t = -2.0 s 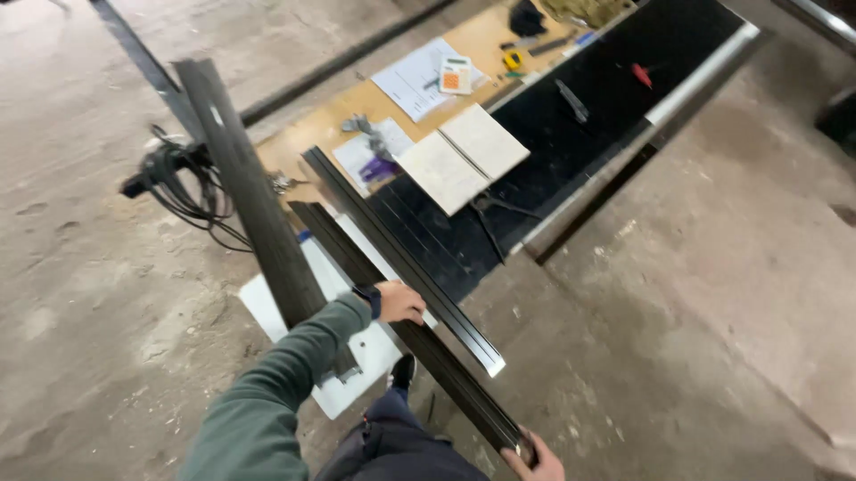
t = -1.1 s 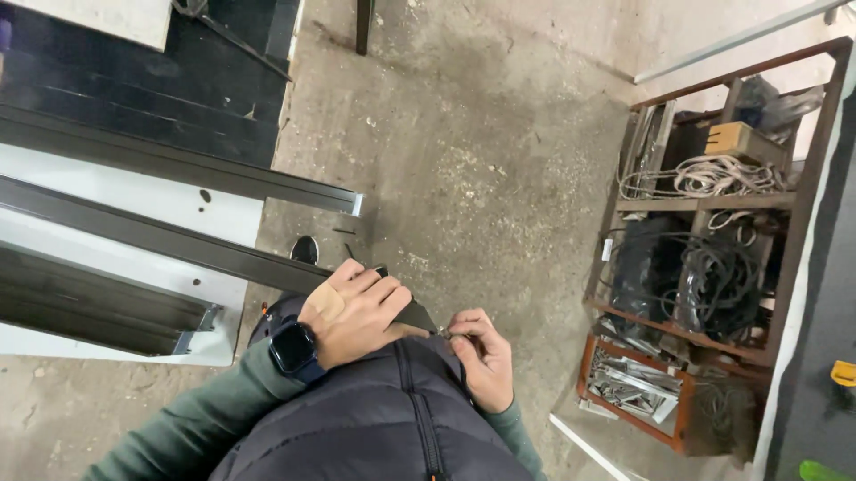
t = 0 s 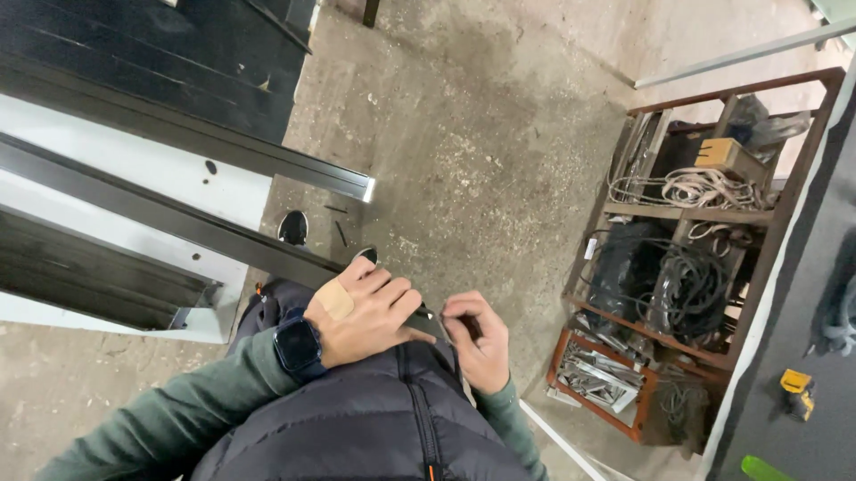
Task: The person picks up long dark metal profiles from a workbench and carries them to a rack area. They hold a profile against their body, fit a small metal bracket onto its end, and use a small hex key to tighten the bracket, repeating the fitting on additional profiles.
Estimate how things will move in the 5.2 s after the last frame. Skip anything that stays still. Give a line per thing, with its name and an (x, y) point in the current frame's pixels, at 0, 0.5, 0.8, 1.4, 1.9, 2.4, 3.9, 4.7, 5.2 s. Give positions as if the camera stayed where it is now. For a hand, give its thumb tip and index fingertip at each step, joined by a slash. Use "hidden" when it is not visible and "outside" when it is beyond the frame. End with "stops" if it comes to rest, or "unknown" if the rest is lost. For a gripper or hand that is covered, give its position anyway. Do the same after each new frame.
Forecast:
long dark metal profile with mitred ends: (207, 231) (203, 234) (210, 230) (216, 232) (219, 242) (224, 236) (232, 237) (235, 249) (240, 250)
small metal hex key: (437, 317) (435, 333) (433, 332) (468, 325) (453, 341) (453, 341) (440, 335) (436, 349) (442, 335)
left hand: (427, 342)/(404, 303) (418, 340)/(401, 298) (419, 341)/(411, 274) (422, 337)/(412, 272) (424, 334)/(409, 284) (424, 330)/(409, 283) (432, 335)/(408, 296) (433, 313)/(407, 302) (433, 311)/(406, 304)
right hand: (452, 329)/(452, 323) (448, 332)/(467, 327) (444, 331)/(463, 325) (441, 356)/(451, 322) (443, 339)/(447, 332) (447, 337)/(453, 328) (437, 337)/(445, 332) (446, 357)/(449, 349) (449, 343)/(466, 351)

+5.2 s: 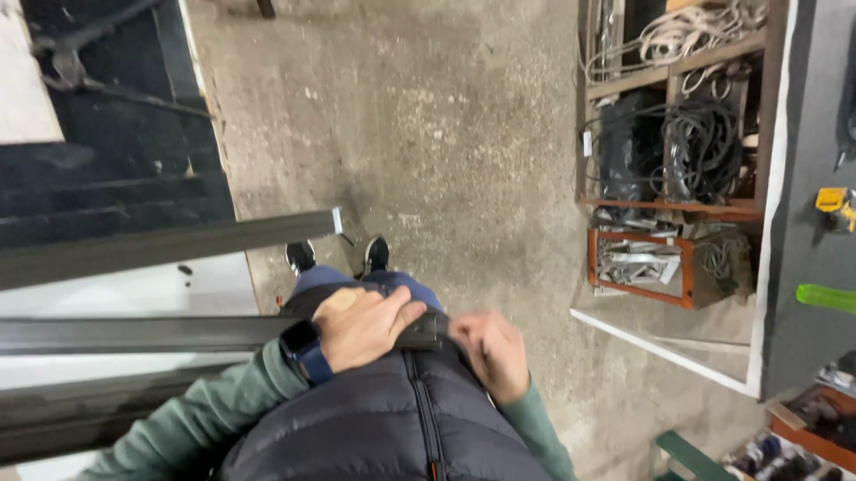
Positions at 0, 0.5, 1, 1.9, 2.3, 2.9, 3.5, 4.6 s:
long dark metal profile with mitred ends: (207, 334) (205, 325) (199, 305) (283, 318) (318, 345) (387, 352) (405, 338) (404, 344)
small metal hex key: (445, 323) (444, 309) (479, 311) (467, 309) (461, 308) (483, 303) (505, 273) hidden
left hand: (423, 309)/(397, 310) (420, 301)/(396, 301) (427, 330)/(419, 280) (431, 326)/(417, 281) (458, 324)/(424, 300) (493, 301)/(472, 291) (485, 247)/(494, 259) (490, 255)/(495, 258)
right hand: (455, 328)/(472, 332) (462, 330)/(461, 323) (487, 324)/(492, 314) (486, 324)/(486, 328) (470, 317)/(473, 307) (484, 309)/(489, 299) (504, 280)/(506, 276) (529, 266)/(540, 266)

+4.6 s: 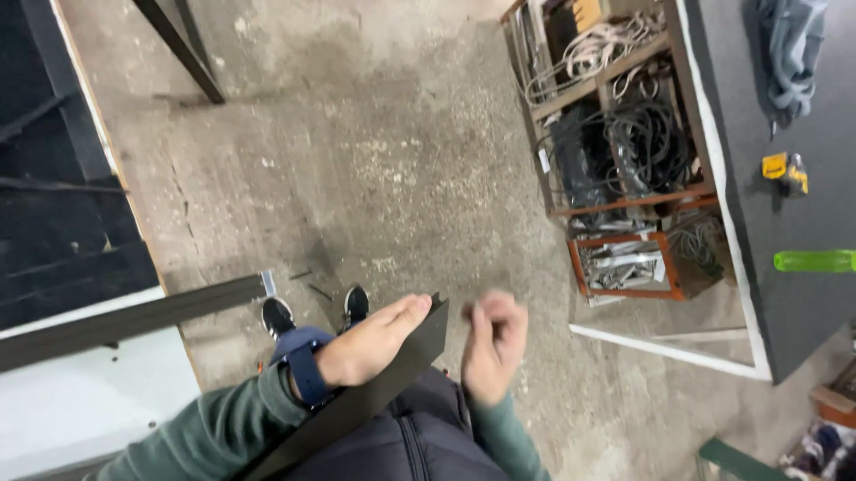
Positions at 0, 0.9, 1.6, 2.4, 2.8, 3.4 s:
small metal hex key: hidden hidden (448, 359) (468, 300) (478, 272) (447, 291)
left hand: (422, 304)/(437, 304) (424, 304)/(434, 304) (419, 299)/(431, 306) (420, 309)/(426, 323) (417, 305)/(419, 317) (407, 304)/(414, 310)
right hand: (469, 309)/(480, 309) (461, 294)/(475, 300) (454, 335)/(477, 356) (465, 280)/(477, 288) (445, 284)/(458, 277) (449, 289)/(446, 285)

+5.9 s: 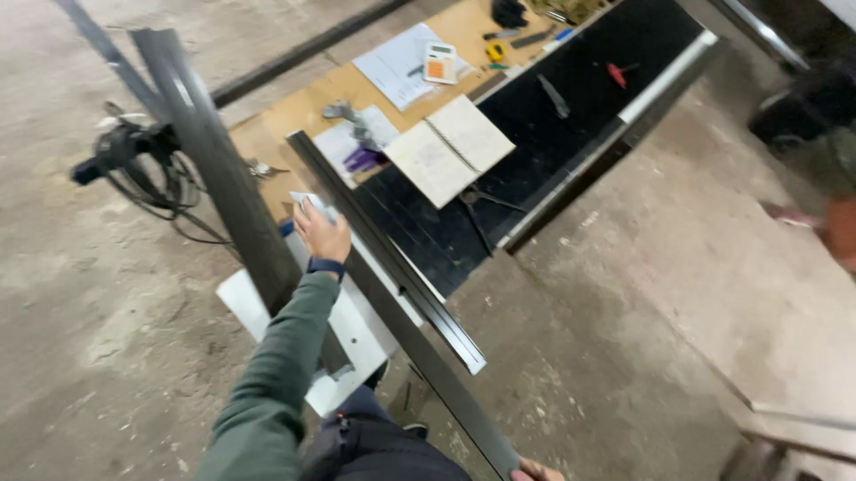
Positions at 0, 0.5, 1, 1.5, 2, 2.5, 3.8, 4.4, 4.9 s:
long dark metal profile with mitred ends: (408, 334) (380, 296) (391, 299) (397, 293) (396, 301) stops
small metal hex key: hidden (520, 451) outside (497, 463) (500, 480) outside hidden (506, 479) (511, 456)
left hand: (347, 224)/(312, 204) (482, 454)/(492, 406) (494, 456)/(501, 402) (498, 454)/(506, 400) (498, 459)/(519, 386) (499, 459)/(521, 384) (497, 464)/(518, 392) stops

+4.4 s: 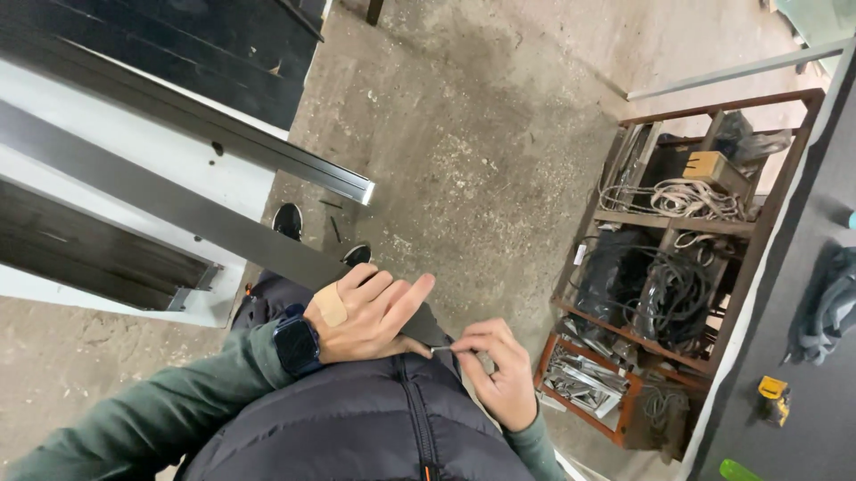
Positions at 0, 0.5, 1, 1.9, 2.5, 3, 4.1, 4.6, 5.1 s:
long dark metal profile with mitred ends: (211, 220) (212, 227) (212, 221) (212, 220) (218, 220) (223, 224) (227, 214) (225, 216) (246, 221)
small metal hex key: (445, 347) (446, 328) (441, 313) (449, 275) (478, 337) (442, 350) (464, 359) (455, 360) (458, 345)
left hand: (425, 353)/(428, 271) (426, 356)/(430, 275) (426, 356)/(431, 275) (422, 357)/(431, 284) (425, 350)/(427, 279) (426, 348)/(428, 279) (426, 345)/(430, 276) (427, 346)/(432, 277) (454, 321)/(429, 297)
right hand: (460, 349)/(458, 342) (453, 333)/(451, 325) (454, 328)/(453, 321) (426, 306)/(436, 285) (471, 365)/(462, 324) (452, 353)/(453, 346) (470, 367)/(468, 353) (452, 376)/(457, 340) (456, 353)/(465, 338)

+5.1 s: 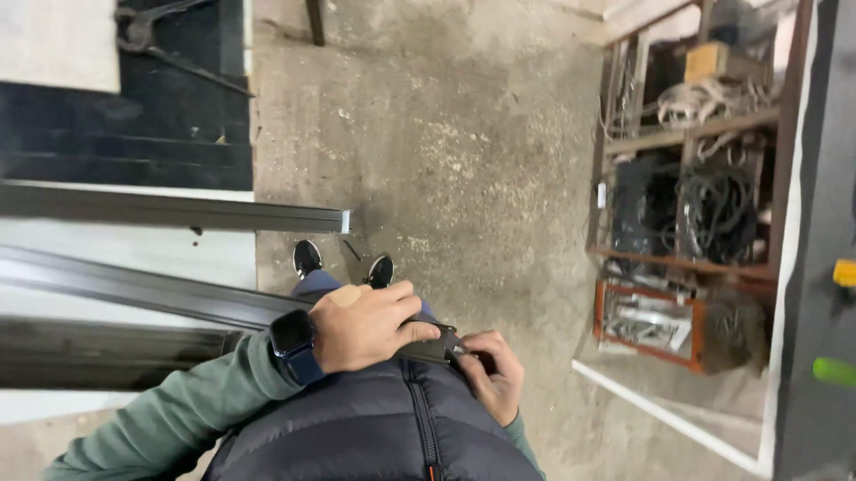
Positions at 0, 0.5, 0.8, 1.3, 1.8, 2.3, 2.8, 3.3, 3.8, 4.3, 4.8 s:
long dark metal profile with mitred ends: (201, 301) (240, 279) (245, 278) (248, 271) (227, 292) (390, 339) (440, 346) (442, 346) (438, 340) (436, 347) (443, 363)
small metal hex key: (459, 350) (459, 334) (470, 332) (487, 327) (503, 323) (531, 309) (532, 288) (529, 270) (539, 252) (540, 266) (589, 230)
left hand: (433, 337)/(406, 318) (436, 320)/(424, 317) (439, 314)/(417, 313) (437, 300)/(415, 311) (442, 278)/(430, 285) (488, 282)/(469, 298) (507, 260)/(504, 285) (501, 257)/(505, 279) (501, 252)/(502, 272) (502, 255)/(502, 274) (499, 268)/(499, 285)
right hand: (460, 358)/(462, 342) (466, 346)/(469, 336) (468, 338)/(485, 332) (468, 338)/(485, 332) (508, 335)/(529, 335) (530, 316)/(549, 319) (534, 290)/(554, 297) (538, 273)/(561, 277) (546, 269)/(569, 282) (551, 263)/(573, 272) (548, 244)/(558, 234)

